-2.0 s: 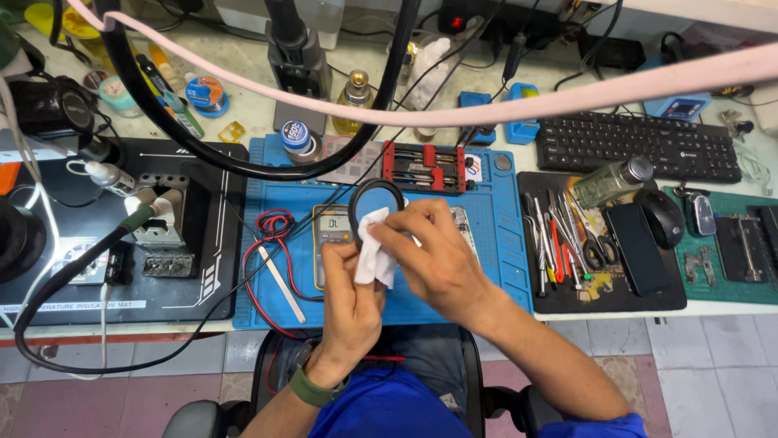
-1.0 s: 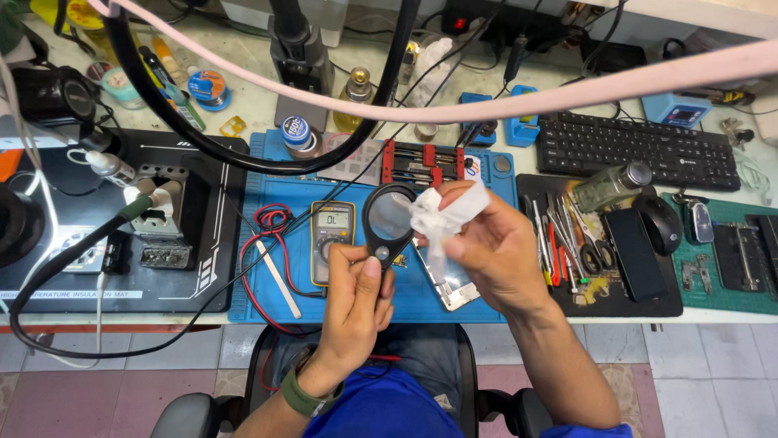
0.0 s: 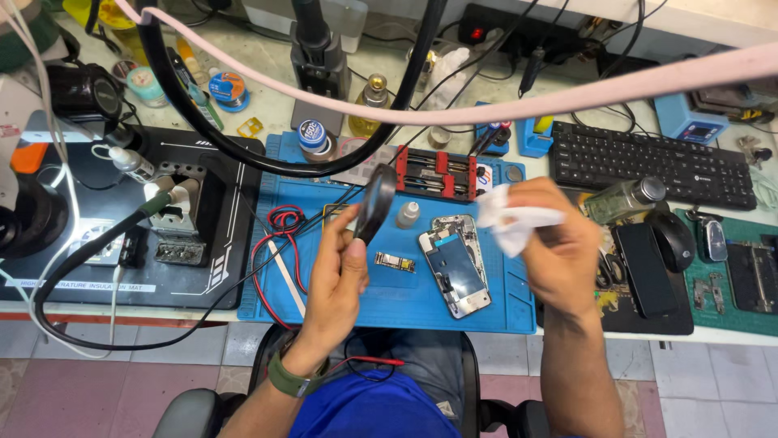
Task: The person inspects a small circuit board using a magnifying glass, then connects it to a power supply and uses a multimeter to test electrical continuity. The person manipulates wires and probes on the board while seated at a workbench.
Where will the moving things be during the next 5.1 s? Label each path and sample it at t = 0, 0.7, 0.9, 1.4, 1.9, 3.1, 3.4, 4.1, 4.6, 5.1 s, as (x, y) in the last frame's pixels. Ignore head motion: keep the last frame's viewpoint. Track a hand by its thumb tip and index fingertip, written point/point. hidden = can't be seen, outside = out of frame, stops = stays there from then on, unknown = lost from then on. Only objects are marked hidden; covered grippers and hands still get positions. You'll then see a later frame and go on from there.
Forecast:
black magnifying glass: (376, 209) (400, 223) (398, 228) (394, 227) (398, 223) (480, 246) (469, 258) (474, 284) (482, 318) (586, 271)
white cleaning wipe: (511, 220) (397, 240) (401, 220) (414, 238) (538, 218) (537, 190) stops
small phone circuit board: (394, 262) (394, 262) (394, 262) (394, 262) (394, 262) (409, 250) (414, 243) (434, 217) (460, 241) (457, 254)
left hand: (360, 246)/(359, 213) (388, 264)/(375, 222) (394, 263)/(381, 224) (387, 263)/(370, 226) (395, 257)/(377, 222) (398, 258)/(397, 249) (424, 219)/(434, 202) (426, 241)/(431, 217) (428, 273)/(432, 243) (423, 280)/(428, 257)
right hand: (502, 228)/(499, 206) (416, 240)/(405, 216) (420, 232)/(413, 205) (425, 241)/(409, 220) (548, 222)/(541, 202) (479, 285)/(501, 267) (473, 293)/(501, 285) (467, 317)/(506, 312) (473, 337)/(517, 339) (550, 309)/(579, 310)

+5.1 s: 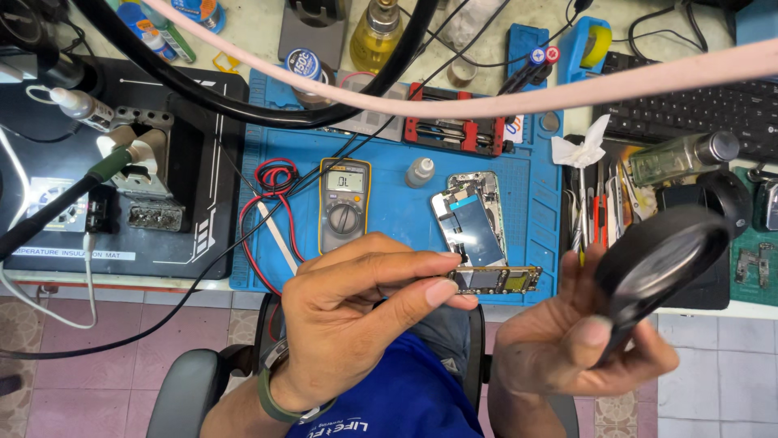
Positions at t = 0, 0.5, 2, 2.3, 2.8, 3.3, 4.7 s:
black magnifying glass: (653, 275) (580, 299) (515, 365) (511, 367) (500, 345) (468, 277) (496, 271)
small phone circuit board: (495, 280) (487, 272) (485, 300) (486, 299) (481, 282) (460, 227) (451, 230)
left hand: (440, 290)/(448, 261) (433, 283)/(440, 254) (440, 321)/(446, 278) (440, 309)/(448, 273) (436, 295)/(441, 259) (422, 243)/(430, 214) (415, 232)/(426, 207)
right hand: (599, 321)/(633, 320) (560, 336)/(606, 338) (554, 389)/(516, 339) (549, 405)/(503, 338) (511, 368)/(566, 352) (461, 319)/(501, 315) (483, 317)/(521, 314)

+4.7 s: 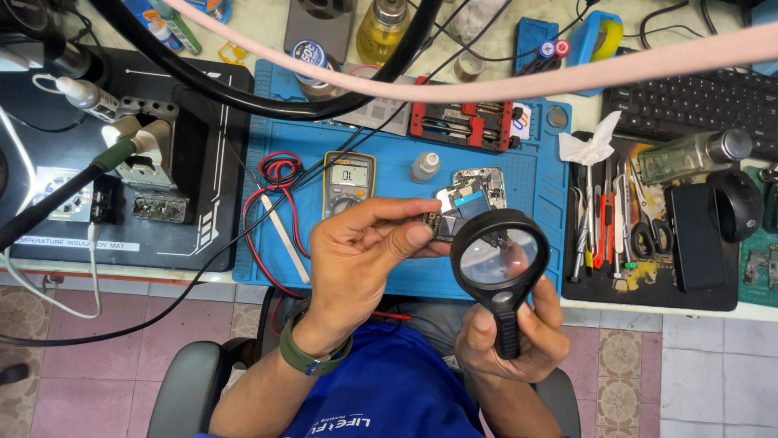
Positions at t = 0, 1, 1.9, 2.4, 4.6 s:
small phone circuit board: (456, 225) (454, 224) (453, 227) (445, 230) (416, 212)
left hand: (420, 227)/(431, 202) (415, 229)/(427, 203) (420, 232)/(431, 205) (425, 237)/(434, 211) (380, 217)/(390, 199)
right hand: (487, 313)/(525, 311) (485, 316)/(524, 312) (481, 319)/(519, 314) (476, 321)/(513, 316) outside

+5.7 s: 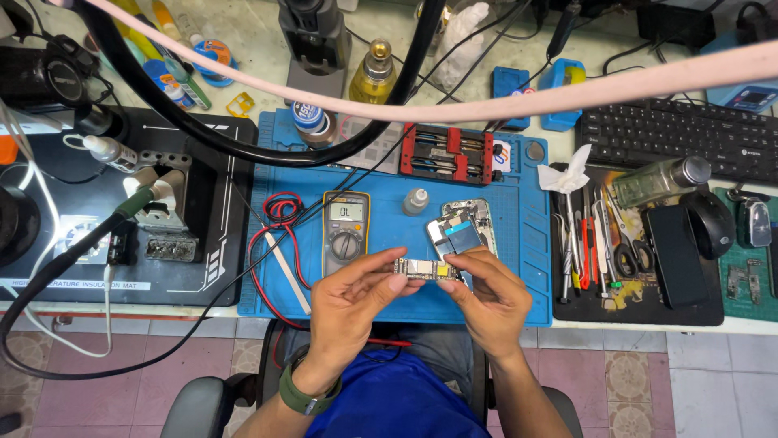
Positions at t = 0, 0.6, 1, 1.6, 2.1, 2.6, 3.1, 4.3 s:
small phone circuit board: (427, 269) (432, 279) (435, 291) (412, 282) (336, 291) (289, 318) (245, 320) (239, 303)
left hand: (400, 280)/(403, 250) (405, 289)/(409, 261) (407, 296)/(410, 277) (415, 309)/(414, 295) (348, 313)/(340, 312) (113, 413)/(103, 398) outside outside
right hand: (440, 284)/(449, 257) (447, 290)/(456, 270) (452, 292)/(461, 278) (429, 287)/(433, 257) (346, 296)/(342, 288) (295, 314)/(288, 304) (252, 314)/(246, 302) (243, 294)/(235, 288)

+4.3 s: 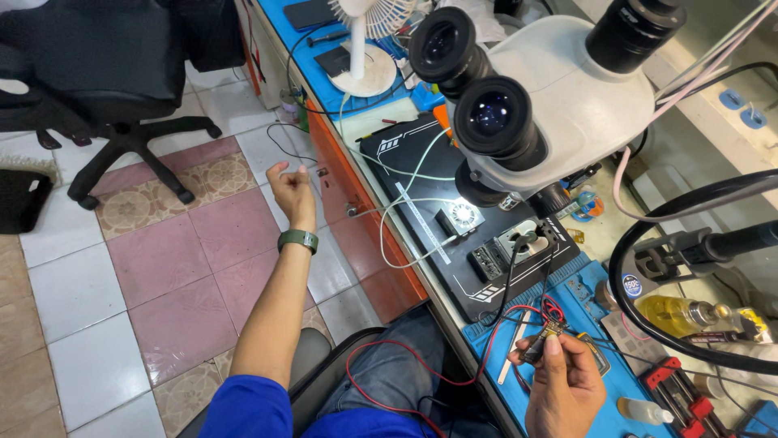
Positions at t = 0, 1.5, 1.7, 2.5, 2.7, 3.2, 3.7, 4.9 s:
small phone circuit board: (541, 344) hidden hidden (271, 152) (230, 139) (225, 68) (191, 55) (272, 56)
blue power cable with box and multiple leads: hidden hidden hidden (163, 117) (130, 116) (187, 108) (184, 116) (93, 54)
white sheet of paper: hidden hidden hidden (202, 62) (136, 116) (247, 216) stops
left hand: (298, 160)/(284, 154) (290, 68)/(282, 52) (290, 68)/(285, 60) (139, 47)/(139, 45) (87, 36)/(86, 31) (129, 99)/(142, 96) (145, 141)/(142, 105) (125, 71)/(111, 57)

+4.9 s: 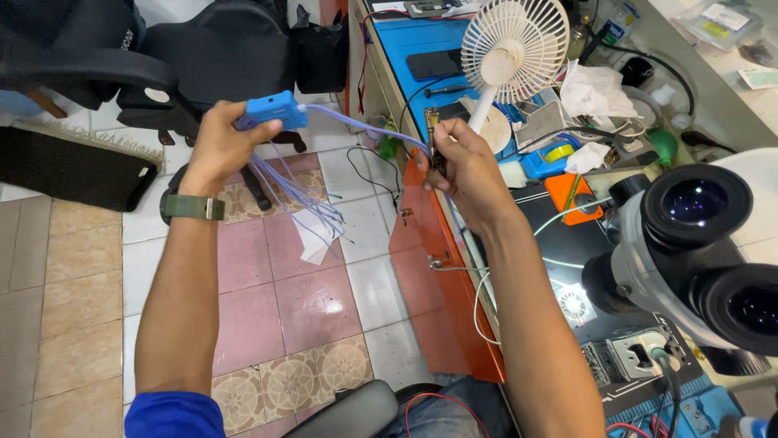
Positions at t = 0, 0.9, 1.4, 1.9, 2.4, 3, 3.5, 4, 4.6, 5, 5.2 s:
small phone circuit board: (434, 136) outside outside outside outside outside outside outside outside hidden hidden
blue power cable with box and multiple leads: (272, 113) (401, 111) outside outside outside outside outside outside outside outside outside
left hand: (287, 124)/(276, 108) (410, 116)/(390, 124) (572, 178)/(581, 154) outside outside outside outside outside outside outside outside

